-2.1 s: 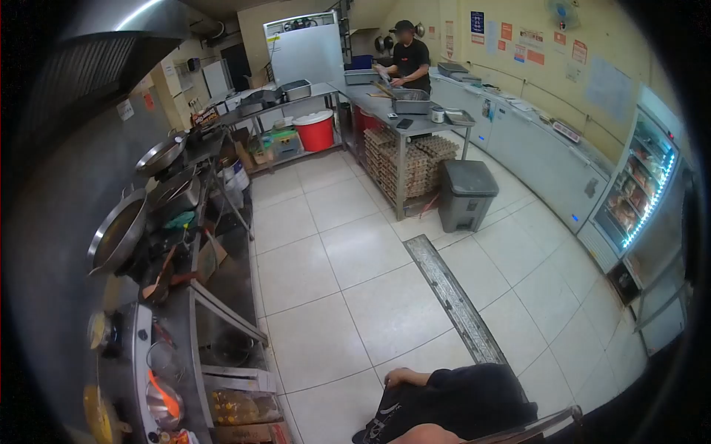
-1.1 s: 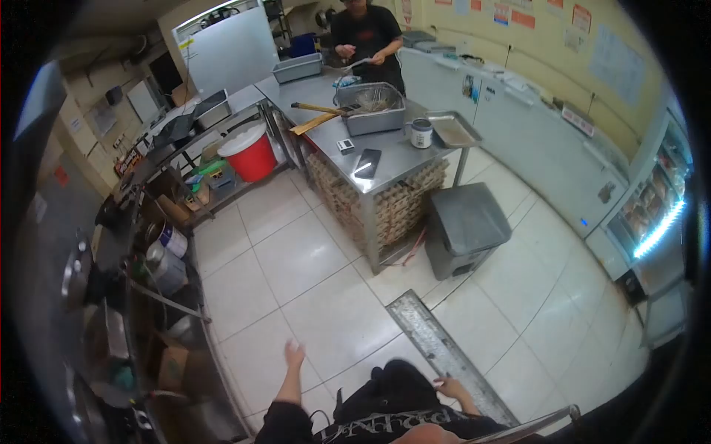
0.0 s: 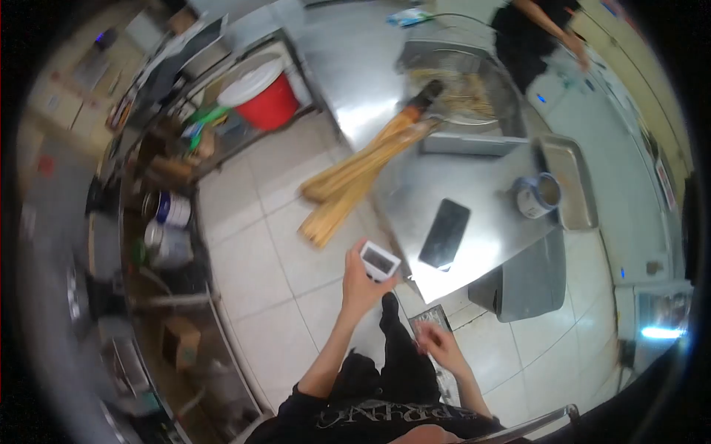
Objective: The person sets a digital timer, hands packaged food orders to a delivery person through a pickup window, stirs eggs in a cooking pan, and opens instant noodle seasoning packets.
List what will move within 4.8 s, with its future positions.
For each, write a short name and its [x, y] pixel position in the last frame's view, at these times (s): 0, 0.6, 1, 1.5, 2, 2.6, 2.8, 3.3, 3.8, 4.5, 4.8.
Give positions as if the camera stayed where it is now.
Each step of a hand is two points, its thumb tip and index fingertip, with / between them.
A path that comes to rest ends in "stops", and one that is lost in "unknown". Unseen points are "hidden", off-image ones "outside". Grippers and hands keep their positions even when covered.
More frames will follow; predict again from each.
white digital timer: [379, 262] outside outside hidden hidden hidden hidden hidden hidden hidden hidden
left hand: [394, 277]/[364, 241] outside outside unknown
right hand: [419, 344]/[415, 327] outside outside unknown

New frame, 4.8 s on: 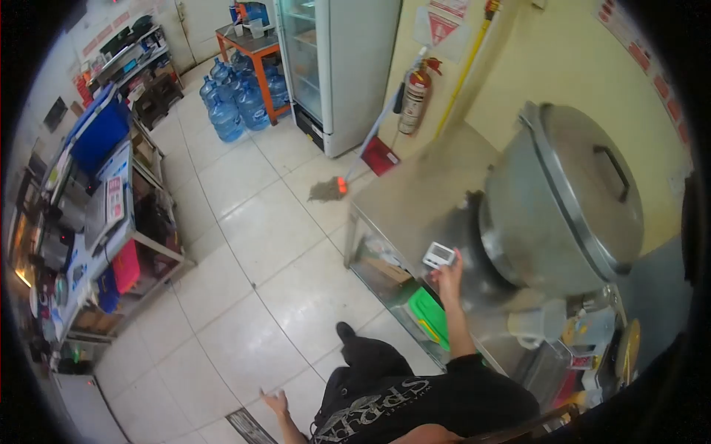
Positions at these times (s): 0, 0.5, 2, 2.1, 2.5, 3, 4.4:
left hand: [283, 392]/[262, 389] [202, 258]/[197, 261] [136, 69]/[131, 71] [134, 83]/[131, 89] [113, 119]/[107, 123] [96, 137]/[95, 140] [50, 160]/[49, 161]
right hand: [442, 268]/[455, 251] [254, 165]/[252, 159] [178, 83]/[179, 84] [176, 80]/[176, 80] [127, 83]/[126, 84] [118, 113]/[118, 115] [57, 152]/[57, 152]

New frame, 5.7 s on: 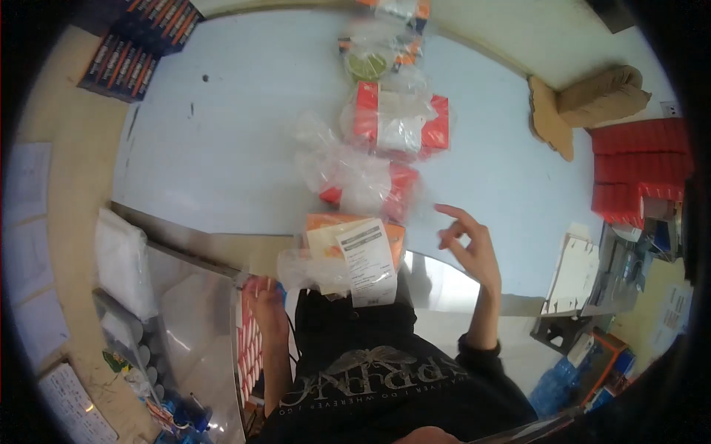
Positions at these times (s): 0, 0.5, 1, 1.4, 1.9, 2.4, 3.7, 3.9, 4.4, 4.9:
bagged orange food boxes with long receipt: [352, 253] [363, 270] [508, 301] [590, 214] [538, 215] [545, 229] hidden hidden hidden hidden
left hand: [267, 289]/[257, 276] [278, 291]/[284, 279] [470, 271]/[472, 258] [531, 221]/[527, 202] [465, 256]/[467, 243] [471, 257]/[464, 239] [602, 25]/[570, 1] outside outside outside
right hand: [441, 241]/[439, 218] [350, 291]/[324, 272] [575, 381]/[562, 368] [670, 266]/[672, 248] [551, 199]/[545, 194] [550, 221]/[548, 202] unknown

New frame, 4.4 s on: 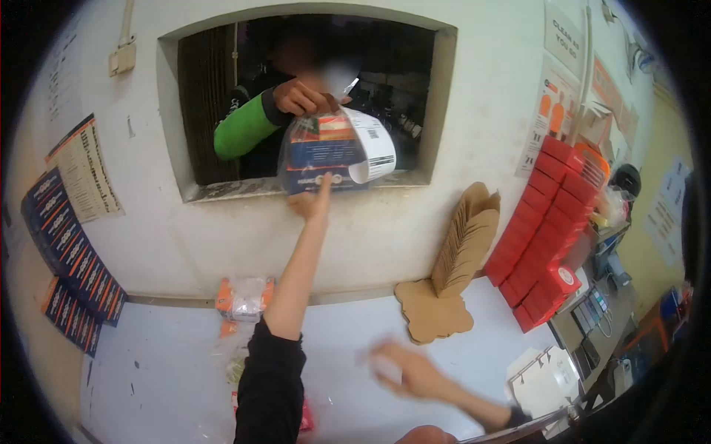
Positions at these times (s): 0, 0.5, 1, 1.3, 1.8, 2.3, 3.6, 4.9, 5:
bagged orange food boxes with long receipt: [331, 150] [362, 142] [362, 142] hidden hidden hidden hidden hidden hidden
left hand: [328, 176]/[294, 190] [355, 209]/[329, 214] unknown
right hand: [382, 376]/[369, 360] outside outside unknown

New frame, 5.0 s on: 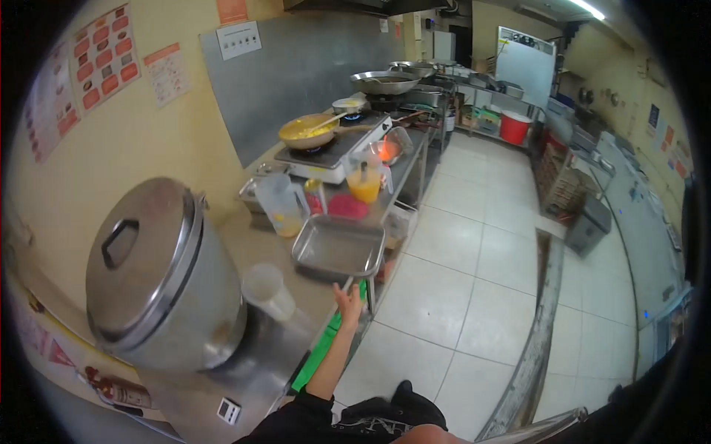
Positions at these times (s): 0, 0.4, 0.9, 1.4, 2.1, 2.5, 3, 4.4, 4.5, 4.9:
orange plastic spatula: [386, 150] [386, 150] [386, 150] [386, 136] [357, 90] [355, 87] [366, 91] [348, 92] [349, 90] [358, 88]

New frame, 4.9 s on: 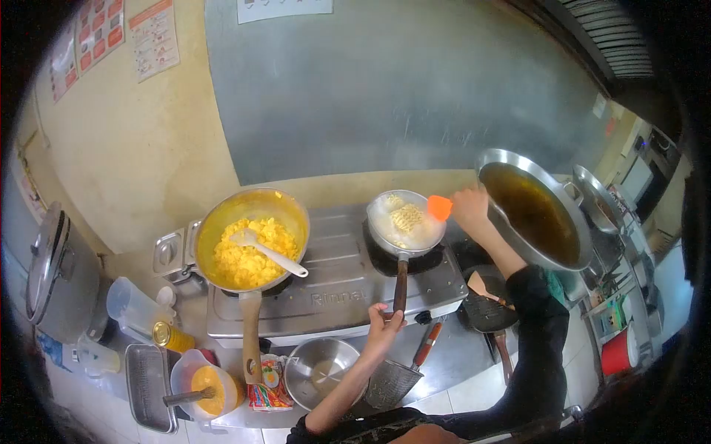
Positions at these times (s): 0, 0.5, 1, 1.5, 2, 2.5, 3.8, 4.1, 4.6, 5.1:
orange plastic spatula: [440, 206] [426, 217] [398, 220] [387, 225] [417, 220] [438, 245] [307, 372] stops
white spatula: [270, 253] [270, 253] [270, 253] [270, 253] [270, 253] [270, 253] [267, 255] [240, 259] [263, 234] [251, 255]
left hand: [399, 311]/[387, 307] [400, 312]/[386, 307] [399, 312]/[385, 306] [400, 313]/[384, 307] [403, 310]/[388, 305] [335, 395]/[312, 388] [238, 344]/[249, 338] [244, 336]/[261, 328] [247, 336]/[263, 328] [253, 335]/[271, 332]
right hand: [457, 202]/[458, 202] [443, 217]/[442, 214] [418, 230]/[417, 226] [412, 230]/[412, 227] [441, 220]/[436, 214] [461, 270]/[462, 257] [273, 246]/[272, 239] [263, 260]/[268, 255] [282, 241]/[291, 239] [265, 252]/[273, 250]

